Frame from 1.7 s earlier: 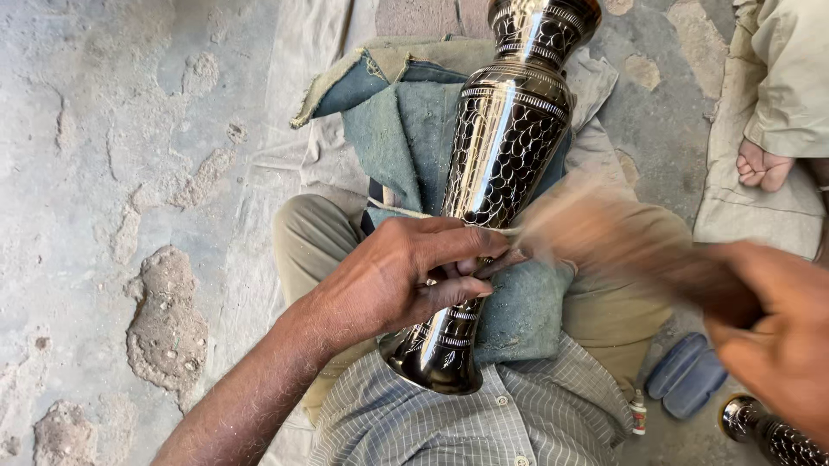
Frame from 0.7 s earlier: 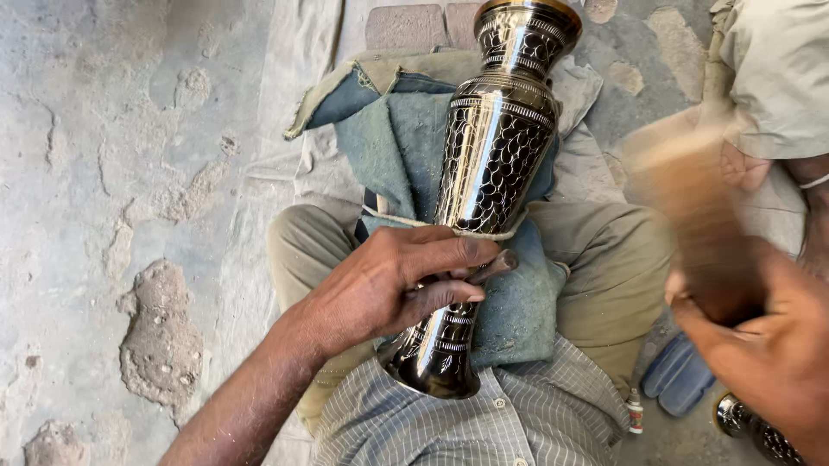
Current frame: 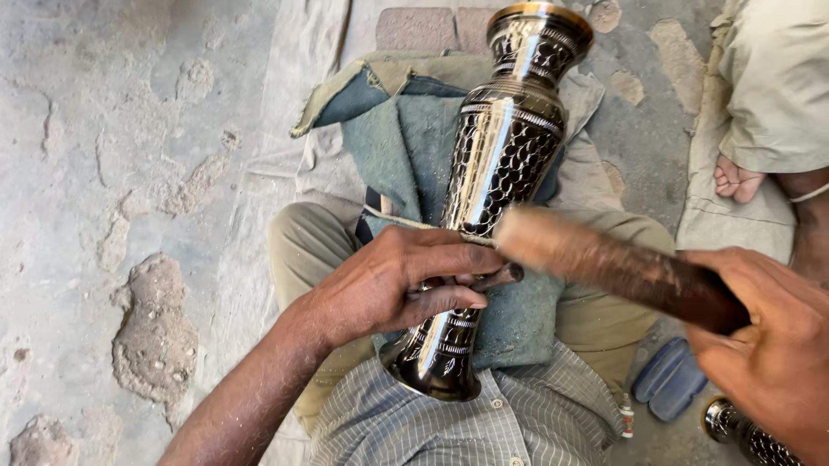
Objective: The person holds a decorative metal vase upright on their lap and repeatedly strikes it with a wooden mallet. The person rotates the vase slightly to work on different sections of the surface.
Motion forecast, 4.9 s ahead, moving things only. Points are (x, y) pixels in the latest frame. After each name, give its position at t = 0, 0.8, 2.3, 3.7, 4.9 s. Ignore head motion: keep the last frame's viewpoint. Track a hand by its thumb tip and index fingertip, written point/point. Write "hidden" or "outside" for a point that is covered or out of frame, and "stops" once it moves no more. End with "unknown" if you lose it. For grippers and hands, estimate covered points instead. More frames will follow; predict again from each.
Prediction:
engraved black and brass vase: (494, 197) (487, 202) (480, 204) (481, 201) (486, 182)
wooden mallet stick: (622, 269) (569, 362) (569, 362) (686, 311) (576, 213)
small metal chisel: (499, 277) (386, 266) (355, 273) (477, 236) (461, 242)
left hand: (479, 309)/(502, 266) (409, 284)/(391, 254) (384, 278)/(368, 257) (482, 276)/(479, 223) (473, 264)/(455, 227)
right hand: (685, 307)/(685, 266) (552, 383)/(564, 337) (446, 367)/(470, 265) (665, 374)/(689, 294) (694, 247)/(668, 178)

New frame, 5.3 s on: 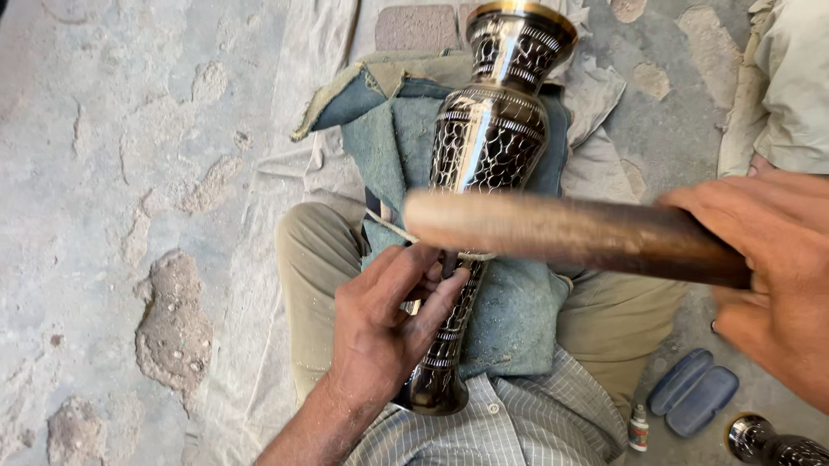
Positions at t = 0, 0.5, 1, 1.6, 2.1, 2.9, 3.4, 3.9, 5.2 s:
engraved black and brass vase: (481, 185) (475, 203) (468, 202) (478, 183) (468, 205) (474, 201) (469, 205) stops
wooden mallet stick: (583, 236) (772, 125) (617, 142) (505, 229) (515, 195) (623, 290) (612, 303) (759, 276) (705, 217)
small metal chisel: (448, 264) (455, 248) (457, 255) (460, 265) (466, 257) (295, 300) (428, 271) (496, 259) (487, 262)
left hand: (462, 280)/(443, 256) (459, 285)/(450, 237) (462, 290)/(454, 238) (463, 295)/(462, 244) (466, 292)/(467, 243) (332, 291)/(319, 260) (446, 307)/(439, 260) (494, 295)/(492, 242) (483, 289)/(482, 247)
right hand: (694, 264)/(669, 194) (674, 245)/(668, 206) (661, 273)/(645, 223) (609, 279)/(613, 237) (593, 270)/(589, 234) (528, 296)/(546, 290) (527, 291)/(551, 280) (645, 362)/(673, 309) (658, 330)/(679, 260)

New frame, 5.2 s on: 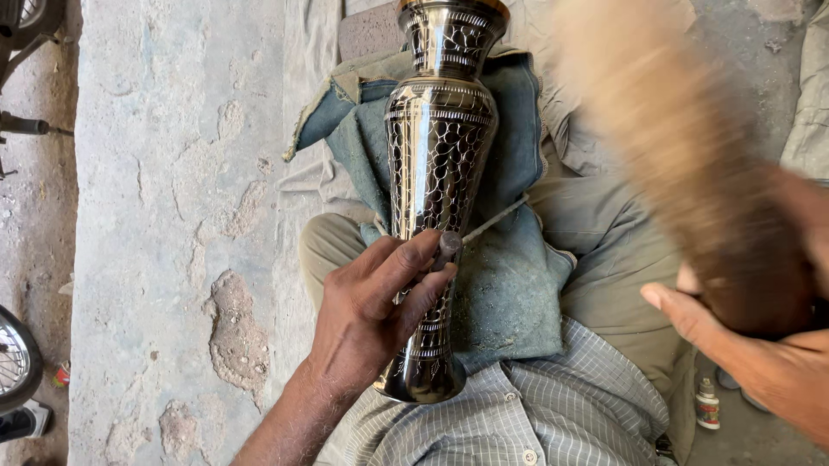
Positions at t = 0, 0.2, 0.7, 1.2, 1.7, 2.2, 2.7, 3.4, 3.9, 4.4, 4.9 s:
engraved black and brass vase: (434, 194) (432, 187) (429, 189) (434, 193) (433, 195) (429, 194) (422, 195) (393, 207) (420, 204) stops
wooden mallet stick: (686, 168) (580, 269) (585, 259) (745, 193) (745, 146) (629, 211) (705, 211) (677, 280) (757, 238) (617, 206) (660, 142)
small metal chisel: (444, 251) (441, 263) (452, 259) (443, 257) (440, 248) (447, 255) (447, 262) (386, 285) (400, 267) (406, 272) (414, 273)
left hand: (445, 278)/(436, 238) (447, 279)/(443, 237) (449, 284)/(452, 241) (444, 289)/(440, 242) (441, 285)/(434, 235) (441, 289)/(443, 245) (433, 291)/(447, 248) (397, 316)/(397, 273) (419, 309)/(408, 260) stops
right hand: (655, 299)/(668, 220) (661, 312)/(645, 227) (653, 320)/(629, 218) (643, 318)/(683, 258) (630, 300)/(660, 264) (630, 308)/(650, 261) (657, 328)/(686, 284) (652, 355)/(673, 310) (666, 351)/(671, 303) (706, 263)/(666, 206) (684, 257)/(652, 194)

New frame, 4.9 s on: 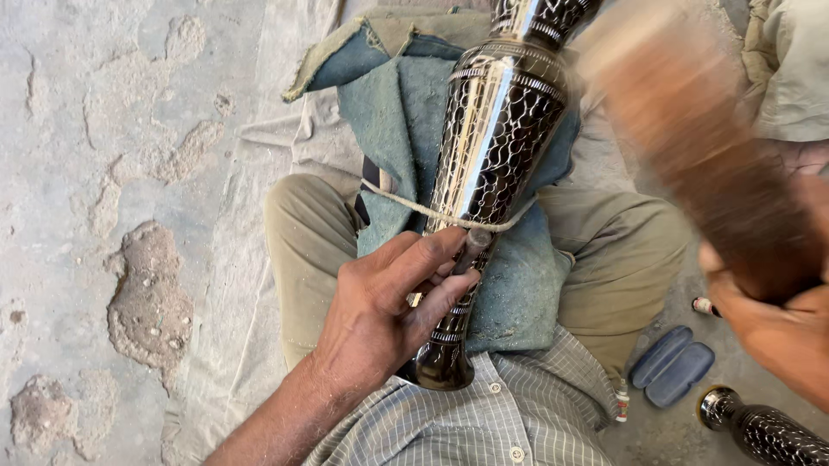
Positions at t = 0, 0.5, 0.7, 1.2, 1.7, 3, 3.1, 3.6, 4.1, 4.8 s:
wooden mallet stick: (712, 162) (762, 149) (707, 163) (784, 143) (718, 201) (559, 193) (548, 206) (609, 213) (723, 247) (810, 278)
small metal chisel: (471, 250) (472, 252) (474, 252) (475, 254) (473, 244) (497, 254) (498, 254) (500, 258) (505, 266) (496, 254)
left hand: (469, 285)/(462, 236) (470, 288)/(469, 234) (472, 290)/(472, 235) (470, 290)/(473, 236) (483, 281)/(471, 242) (491, 285)/(492, 250) (489, 290)/(492, 249) (492, 294)/(499, 247) (490, 296)/(506, 254) (494, 292)/(496, 244)
right hand: (710, 268)/(695, 208) (726, 294)/(702, 237) (707, 285)/(702, 223) (700, 246)/(719, 227) (701, 290)/(721, 250) (631, 276)/(633, 218) (629, 269)/(626, 212) (649, 294)/(658, 236) (688, 318)/(703, 278) (718, 282)/(748, 267)

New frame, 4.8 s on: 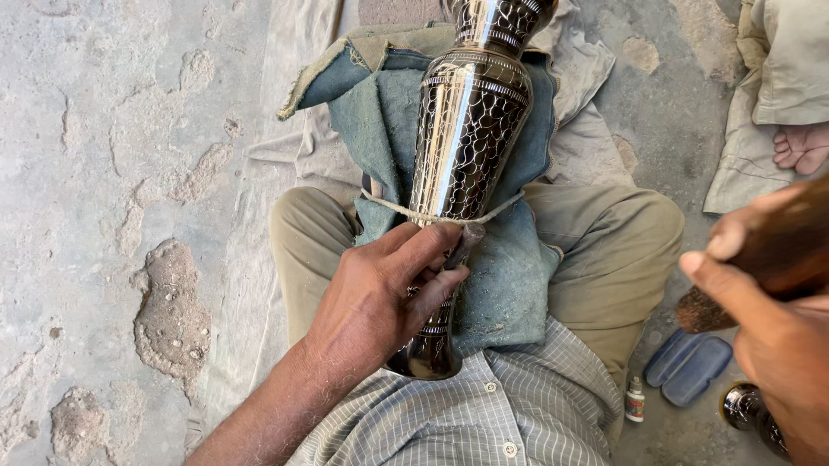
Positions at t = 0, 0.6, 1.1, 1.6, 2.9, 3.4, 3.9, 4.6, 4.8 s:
engraved black and brass vase: (461, 168) (461, 175) (462, 174) (454, 170) (443, 169) (440, 171) (443, 170) (440, 174) (449, 173)
wooden mallet stick: (777, 252) (545, 315) (535, 348) (533, 326) (625, 248) (598, 266) (595, 273) (589, 281) (699, 246)
small metal chisel: (465, 245) (290, 230) (347, 279) (433, 252) (479, 248) (487, 253) (486, 262) (478, 269) (484, 259)
left hand: (465, 281)/(464, 236) (321, 239)/(305, 229) (370, 291)/(359, 273) (450, 282)/(439, 248) (488, 277)/(473, 255) (481, 279)/(487, 245) (485, 284)/(488, 257) (481, 287)/(483, 265) (484, 285)/(485, 256)
right hand: (697, 265)/(722, 248) (555, 372)/(565, 328) (414, 345)/(429, 280) (545, 378)/(554, 348) (590, 332)/(604, 286) (623, 326)/(634, 252) (617, 326)/(630, 254) (618, 328)/(637, 262) (647, 288)/(673, 238)

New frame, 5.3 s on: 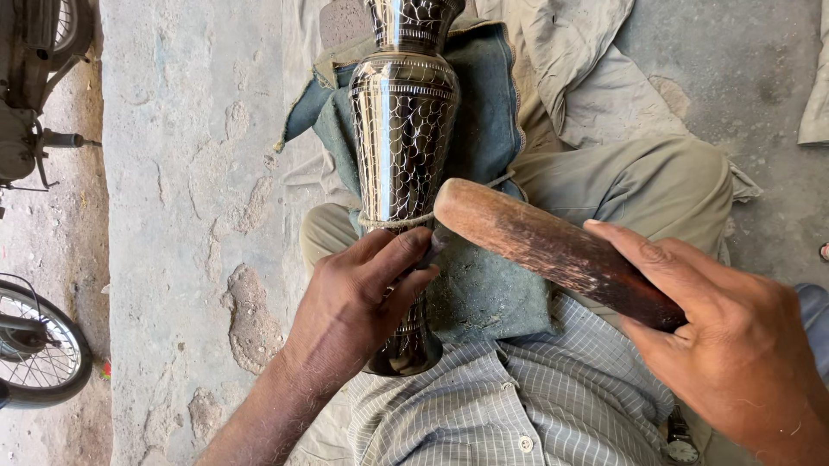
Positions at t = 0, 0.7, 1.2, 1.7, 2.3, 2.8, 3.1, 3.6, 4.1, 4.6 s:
engraved black and brass vase: (402, 173) (403, 173) (405, 172) (422, 176) stops
wooden mallet stick: (560, 255) (703, 172) (743, 176) (657, 313) (679, 267) (564, 218) (585, 199) (556, 238) (607, 186) (651, 237)
small metal chisel: (429, 252) (433, 250) (436, 251) (318, 266) (392, 243) (415, 247) (420, 251) (428, 248) (426, 246) (422, 242)
left hand: (431, 276)/(429, 236) (433, 277)/(436, 236) (427, 281)/(430, 244) (332, 274)/(322, 258) (389, 282)/(390, 236) (405, 280)/(413, 233) (408, 283)/(413, 244) (408, 279)/(420, 238) (407, 277)/(418, 230) (405, 275)/(414, 231)
right hand: (612, 313)/(611, 227) (620, 272)/(653, 222) (635, 280)/(680, 203) (625, 335)/(637, 316) (645, 333)/(666, 275) (564, 307)/(592, 252) (570, 287)/(602, 234) (582, 309)/(602, 254) (572, 298)/(592, 266) (564, 260)/(571, 243)

